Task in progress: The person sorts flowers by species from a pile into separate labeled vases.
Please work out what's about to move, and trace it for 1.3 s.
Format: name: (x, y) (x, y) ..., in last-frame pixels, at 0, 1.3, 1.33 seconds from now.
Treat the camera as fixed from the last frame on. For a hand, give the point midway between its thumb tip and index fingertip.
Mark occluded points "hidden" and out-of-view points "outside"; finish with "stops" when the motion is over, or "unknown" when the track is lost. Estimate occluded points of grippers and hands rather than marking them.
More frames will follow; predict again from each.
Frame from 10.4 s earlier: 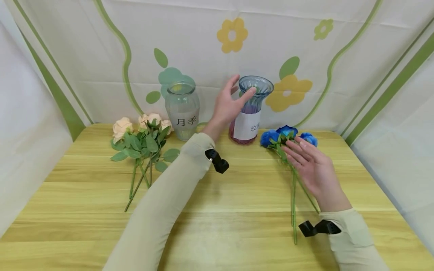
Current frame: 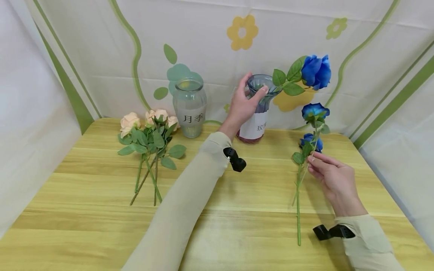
blue rose: (313, 147) (344, 123) (344, 123)
right hand: (312, 155) (327, 124) (327, 124)

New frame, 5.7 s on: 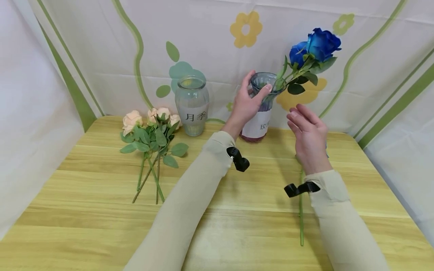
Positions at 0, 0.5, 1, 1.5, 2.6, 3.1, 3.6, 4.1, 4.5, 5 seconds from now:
blue rose: (301, 197) (301, 197) (301, 197) (301, 197) (301, 197) (301, 197) (301, 197) (297, 177) stops
right hand: (297, 107) (310, 129) (317, 142) (321, 154) (319, 170) (311, 174) (306, 175) (301, 178) (300, 182) (301, 184)

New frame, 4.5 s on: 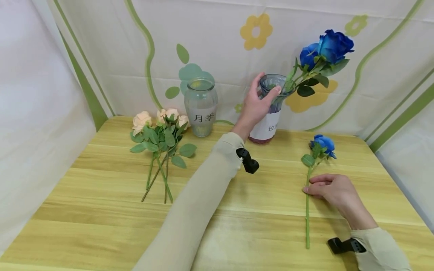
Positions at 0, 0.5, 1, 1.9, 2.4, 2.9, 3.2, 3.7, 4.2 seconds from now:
blue rose: (308, 181) (307, 182) (307, 176) (319, 153) (324, 133) (341, 114) (349, 108) (367, 109) (372, 110)
right hand: (308, 186) (310, 187) (312, 182) (317, 162) (325, 135) (333, 116) (337, 109) (353, 104) (354, 100)

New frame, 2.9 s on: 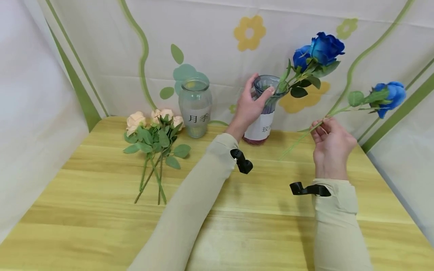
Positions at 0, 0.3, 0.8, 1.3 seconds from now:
blue rose: (332, 115) (341, 109) (357, 110) (362, 111)
right hand: (325, 117) (329, 110) (344, 105) (346, 101)

